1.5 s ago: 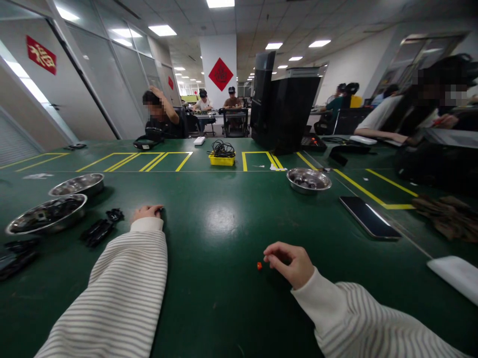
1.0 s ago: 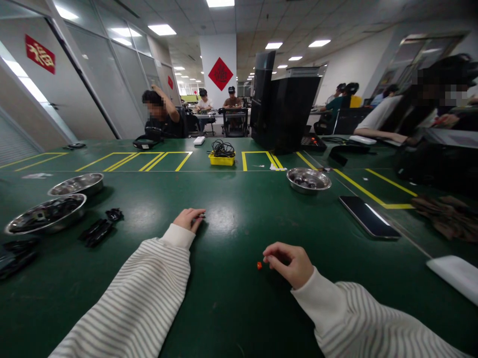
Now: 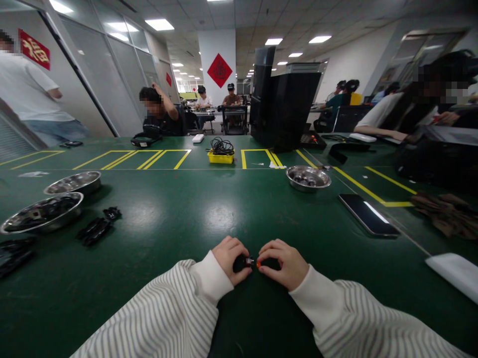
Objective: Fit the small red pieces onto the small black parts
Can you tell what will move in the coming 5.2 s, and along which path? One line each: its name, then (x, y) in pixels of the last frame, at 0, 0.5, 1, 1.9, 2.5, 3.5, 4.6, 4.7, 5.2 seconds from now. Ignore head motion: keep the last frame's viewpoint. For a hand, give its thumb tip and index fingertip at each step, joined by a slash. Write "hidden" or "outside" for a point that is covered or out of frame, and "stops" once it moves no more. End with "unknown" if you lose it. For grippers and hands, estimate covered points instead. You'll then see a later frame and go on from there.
left hand: (248, 269)/(248, 259) (250, 267)/(251, 263) (253, 268)/(252, 264) (256, 270)/(253, 266) stops

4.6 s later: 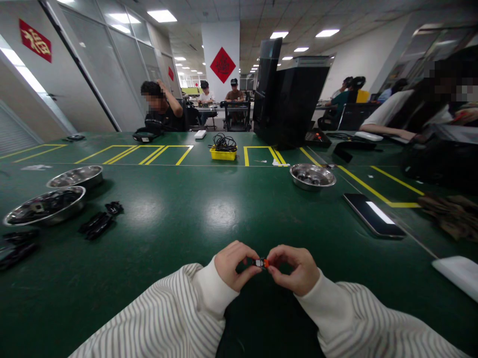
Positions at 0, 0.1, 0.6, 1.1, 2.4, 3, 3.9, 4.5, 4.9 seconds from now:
small red plastic piece: (266, 264) (266, 264) (265, 262) (264, 261) (162, 196) (165, 197) (169, 198) (202, 208) (229, 217)
small black and silver part: (259, 263) (259, 263) (258, 262) (257, 262) hidden hidden (149, 205) stops
left hand: (260, 267)/(258, 262) (260, 267)/(258, 262) (260, 266)/(258, 262) (259, 267)/(261, 256) (167, 195)/(164, 193) unknown
right hand: (270, 268)/(267, 265) (270, 269)/(267, 265) (269, 267)/(265, 265) (267, 265)/(264, 263) (266, 255)/(265, 264) (265, 256)/(265, 266) (265, 256)/(265, 266) (265, 256)/(264, 265) (272, 242)/(273, 252)

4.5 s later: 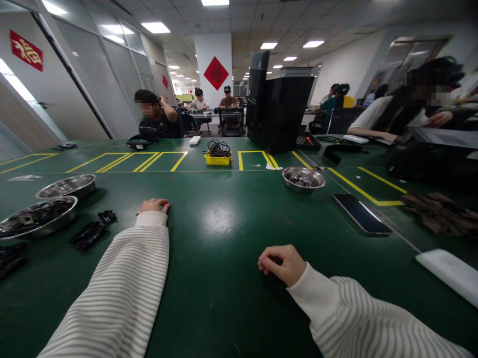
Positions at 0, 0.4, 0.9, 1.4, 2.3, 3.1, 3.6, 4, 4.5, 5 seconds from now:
small red plastic piece: (197, 213) (224, 221) (261, 263) (260, 263) (260, 262) (259, 260) (260, 261) (259, 264) stops
small black and silver part: (142, 213) (142, 213) (142, 213) (142, 213) hidden (246, 259) (247, 260) stops
right hand: (259, 258)/(259, 267) (266, 244)/(266, 254) (268, 241)/(269, 250) (268, 242)/(268, 250) (262, 270)/(259, 262) (263, 265)/(259, 261) (264, 265)/(260, 262) (261, 271)/(256, 267) (259, 269)/(257, 265) (257, 272)/(254, 264)

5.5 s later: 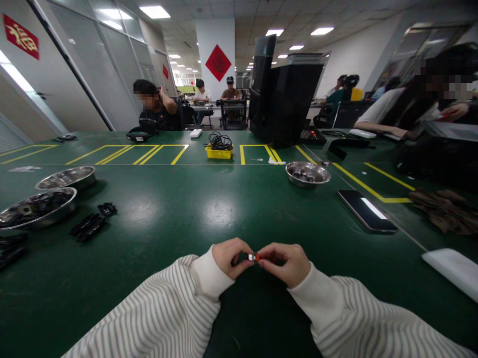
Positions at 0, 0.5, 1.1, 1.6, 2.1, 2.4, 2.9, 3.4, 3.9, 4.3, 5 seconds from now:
small red plastic piece: (257, 258) (257, 259) (258, 259) (258, 260) (256, 258) (243, 241) (156, 203) (157, 206) (159, 201) (159, 205) (255, 259)
small black and silver part: (250, 257) (251, 258) (251, 258) (250, 259) (248, 258) (236, 242) (150, 204) (150, 205) (149, 207) stops
left hand: (252, 261)/(251, 257) (253, 262)/(251, 258) (252, 262)/(252, 257) (253, 265)/(258, 258) (251, 263)/(256, 256) (238, 245)/(241, 239) (159, 203)/(156, 201) (158, 205)/(156, 201) (156, 203)/(150, 195) (161, 203)/(161, 201) (254, 262)/(257, 260)
right hand: (260, 263)/(256, 258) (261, 264)/(256, 260) (259, 262)/(257, 260) (258, 261)/(258, 262) (259, 262)/(256, 258) (263, 255)/(258, 255) (262, 253)/(258, 255) (262, 253)/(258, 256) (263, 254)/(258, 256) (262, 254)/(258, 256) (266, 244)/(263, 246)

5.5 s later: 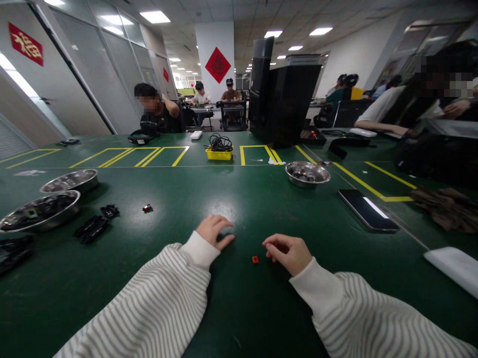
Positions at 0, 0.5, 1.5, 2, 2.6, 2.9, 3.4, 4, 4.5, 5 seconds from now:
small black and silver part: (147, 208) (155, 209) (240, 252) (241, 255) (247, 259) stops
left hand: (229, 236)/(229, 226) (155, 208)/(155, 205) (239, 258)/(243, 249) (240, 258)/(241, 254) (248, 263)/(248, 259) stops
right hand: (265, 246)/(262, 248) (264, 247)/(261, 249) (259, 269)/(254, 257) (262, 262)/(257, 260) (262, 262)/(258, 256) (257, 268)/(254, 261) (260, 259)/(252, 256) (260, 262)/(254, 256) (261, 262)/(255, 257) (260, 263)/(255, 261)

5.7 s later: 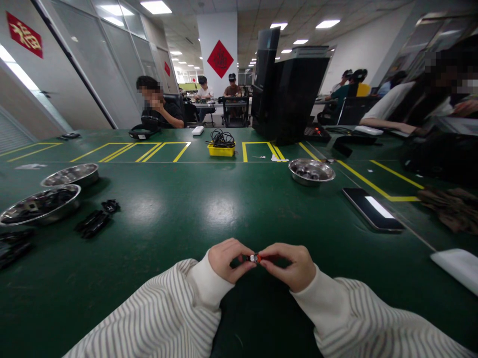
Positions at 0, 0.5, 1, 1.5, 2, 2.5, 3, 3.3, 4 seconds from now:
small red plastic piece: (259, 259) (258, 257) (259, 257) (257, 258) (237, 232) (170, 200) (159, 201) stops
small black and silver part: (253, 258) (252, 257) (252, 257) (250, 258) (230, 234) (165, 201) (157, 201) stops
left hand: (255, 262)/(253, 257) (255, 260)/(253, 257) (254, 262)/(253, 257) (253, 263)/(258, 257) (234, 236)/(236, 230) (172, 201)/(170, 197) (161, 201)/(160, 201) (155, 201)/(149, 194) (161, 199)/(157, 192)
right hand: (264, 262)/(258, 258) (263, 260)/(260, 261) (262, 262)/(258, 258) (261, 260)/(258, 257) (264, 251)/(261, 252) stops

